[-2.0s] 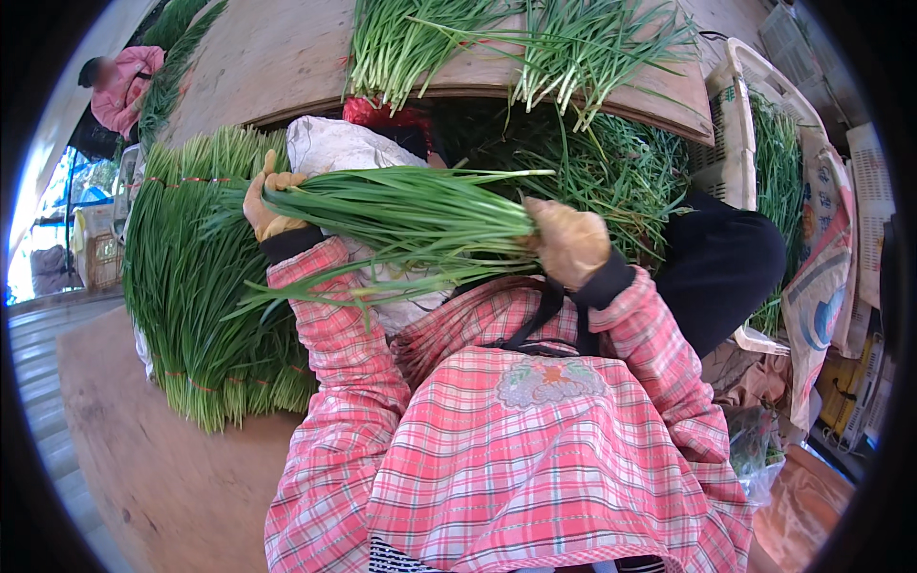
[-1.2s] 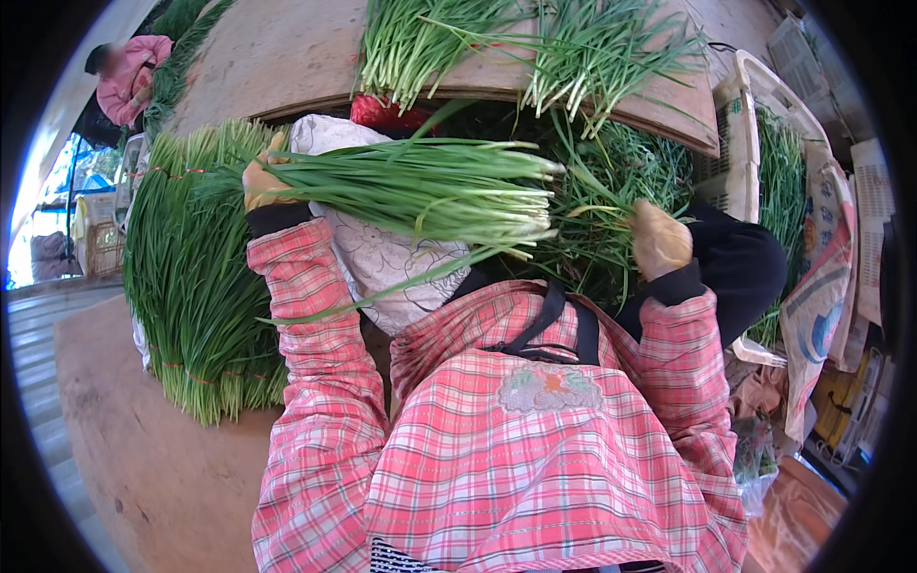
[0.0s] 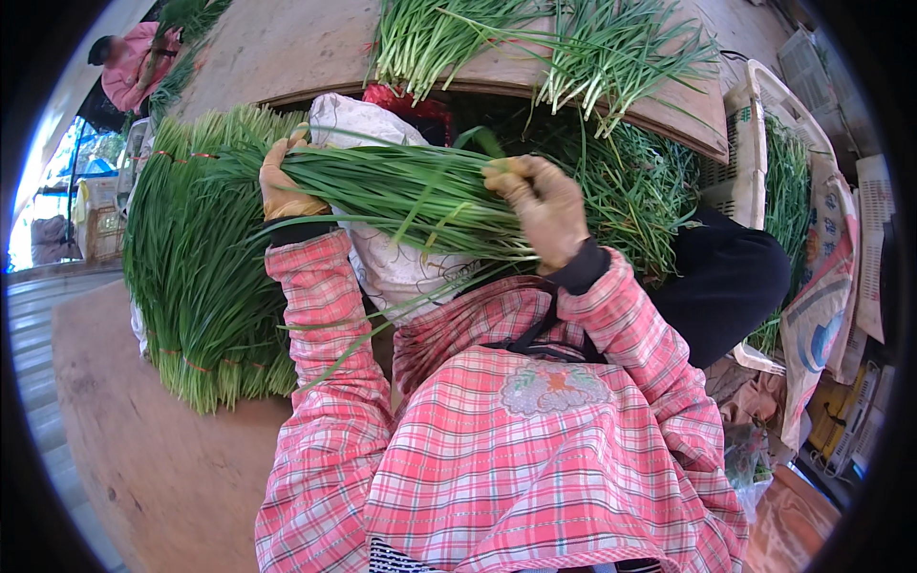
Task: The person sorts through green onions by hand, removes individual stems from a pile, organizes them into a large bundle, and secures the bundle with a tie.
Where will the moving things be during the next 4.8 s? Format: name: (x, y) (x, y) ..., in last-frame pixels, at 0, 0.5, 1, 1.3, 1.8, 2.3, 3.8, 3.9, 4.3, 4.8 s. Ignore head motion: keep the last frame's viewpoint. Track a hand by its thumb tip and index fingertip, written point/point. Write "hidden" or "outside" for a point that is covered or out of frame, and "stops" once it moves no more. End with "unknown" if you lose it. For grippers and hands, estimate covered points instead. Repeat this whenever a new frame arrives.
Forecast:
bunch of green onions: (404, 191) (421, 192) (424, 211) (428, 196) (419, 192) (428, 191) (415, 212) (415, 209) (416, 209) (415, 187)
left hand: (292, 141)/(305, 124) (307, 140)/(315, 127) (306, 155)/(307, 139) (319, 151)/(313, 135) (314, 163)/(310, 149) (312, 164)/(305, 154) (280, 177)/(290, 155) (281, 177)/(291, 156) (273, 185)/(286, 163) (288, 177)/(296, 160)
right hand: (502, 175)/(496, 173) (594, 232)/(596, 210) (654, 261)/(646, 258) (564, 236)/(577, 219) (514, 218)/(519, 177) (664, 167)/(640, 164) (502, 263)/(482, 211) (500, 266)/(479, 216) (608, 250)/(605, 248) (532, 182)/(533, 165)

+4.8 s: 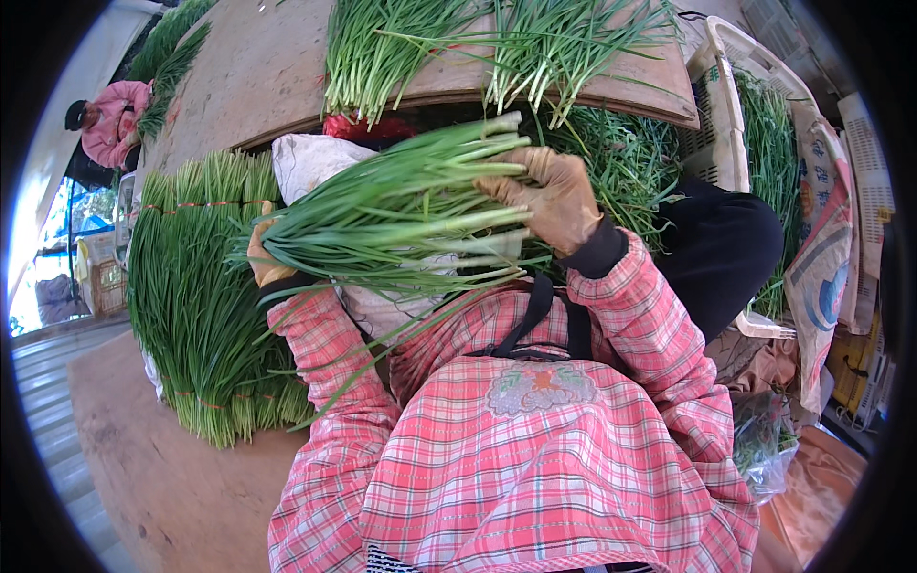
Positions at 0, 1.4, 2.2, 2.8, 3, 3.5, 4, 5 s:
left hand: (267, 219)/(272, 202) (270, 220)/(285, 207) stops
right hand: (484, 188)/(483, 170) (460, 189)/(461, 171) (518, 190)/(526, 190) (494, 236)/(495, 223) (533, 211)/(527, 217) (465, 214)/(464, 201) (563, 198)/(565, 195) (546, 251)/(549, 242)

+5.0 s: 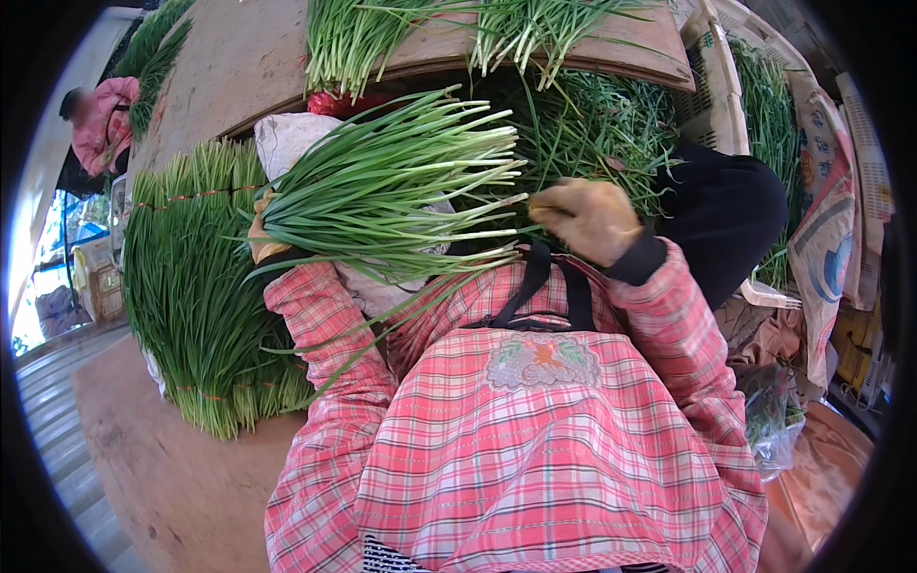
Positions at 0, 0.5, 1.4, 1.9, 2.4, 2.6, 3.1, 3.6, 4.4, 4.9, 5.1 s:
left hand: (265, 201)/(276, 188) (255, 210)/(261, 191) (251, 207)/(256, 194) (247, 215)/(253, 197) (257, 213)/(260, 197) stops
right hand: (542, 215)/(546, 206) (539, 211)/(538, 210) (470, 254)/(461, 231) (460, 225)/(443, 233) (599, 158)/(616, 137) (481, 198)/(477, 190) (502, 195)/(488, 173) (452, 216)/(450, 201) (446, 216)/(446, 210) (417, 191)/(409, 205) (520, 149)/(510, 159)

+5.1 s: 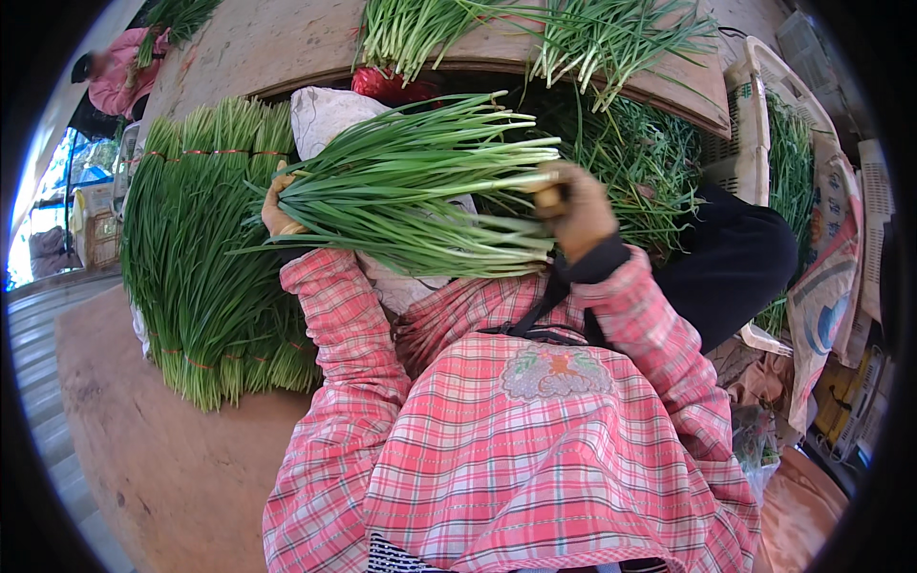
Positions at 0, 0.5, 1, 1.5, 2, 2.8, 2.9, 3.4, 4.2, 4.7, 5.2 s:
bunch of green onions: (404, 186) (399, 185) (401, 207) (351, 209) (365, 212) (354, 210) (345, 213) (384, 206) (377, 202) (385, 205) (388, 211)
left hand: (275, 181)/(283, 161) (272, 175)/(274, 153) (253, 174)/(258, 153) (229, 177)/(240, 172) (240, 170)/(256, 164) (243, 164)/(265, 146) (245, 164)/(268, 144) (258, 164)/(276, 142) (264, 160)/(282, 137) (254, 174)/(258, 164) (256, 207)/(266, 205)
right hand: (564, 163)/(552, 172) (501, 198)/(497, 158) (471, 297)/(456, 278) (394, 226)/(388, 195) (412, 167)/(412, 164) (365, 201)/(363, 171) (340, 188)/(346, 165) (420, 131)/(410, 134) (402, 200)/(410, 185) (449, 237)/(450, 247) (560, 195)/(553, 179)

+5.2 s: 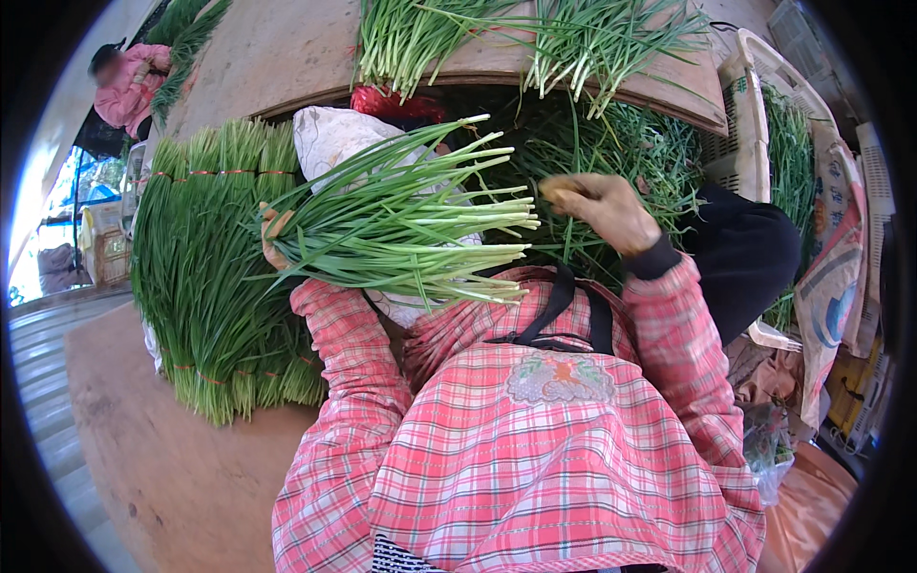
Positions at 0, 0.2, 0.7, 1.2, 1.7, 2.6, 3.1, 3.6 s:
bunch of green onions: (394, 226) (393, 222) (390, 249) (388, 240) (392, 246) (395, 243) (385, 249) (397, 248)
left hand: (264, 225)/(273, 224) (261, 226)/(273, 223) (256, 220)/(269, 243) (254, 209)/(264, 233) (264, 230)/(263, 215) (263, 213)/(260, 202) (243, 196)/(246, 191) (269, 243)/(276, 248)
right hand: (561, 206)/(554, 190) (479, 196)/(460, 185) (563, 243)/(544, 244) (515, 167)/(511, 136) (586, 187)/(599, 183) (601, 220)/(610, 220) (463, 208)/(460, 195) (591, 207)/(591, 213)

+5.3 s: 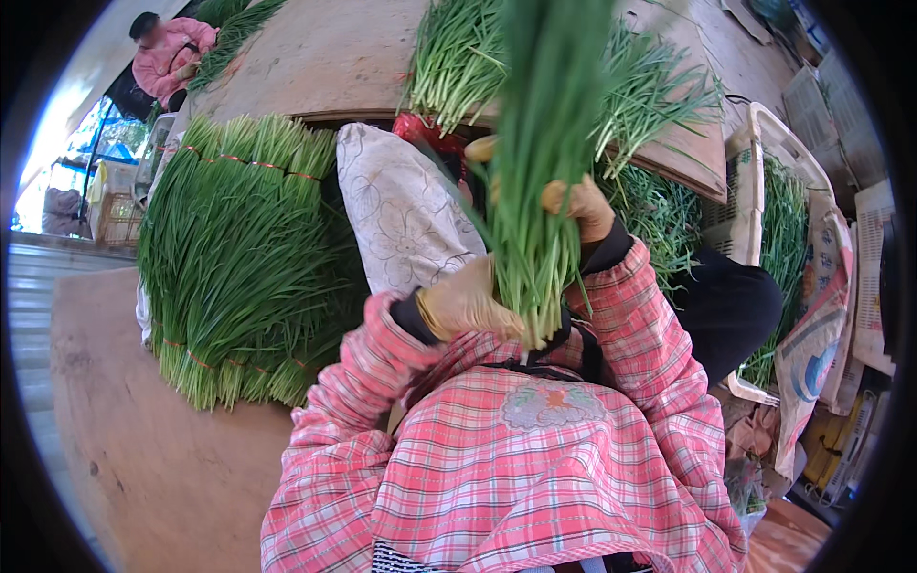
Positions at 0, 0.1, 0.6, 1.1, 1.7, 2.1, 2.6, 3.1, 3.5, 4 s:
bunch of green onions: (545, 150) (432, 155) (402, 141) (635, 157) (632, 165) (643, 182) stops
left hand: (517, 309)/(534, 255) (510, 322)/(515, 279) (502, 272)/(483, 242) (588, 226)/(598, 243) (595, 235)/(618, 259) (617, 217)/(652, 246) (625, 234)/(651, 256) (622, 238)/(637, 259) stops
right hand: (557, 196)/(507, 155) (464, 213)/(436, 194) (435, 271)/(464, 168) (624, 211)/(618, 215) (626, 230)/(610, 233) (603, 356)/(614, 323) (641, 293)/(650, 271) (682, 285)/(673, 288) (610, 289)/(618, 273) (623, 303)/(636, 284)

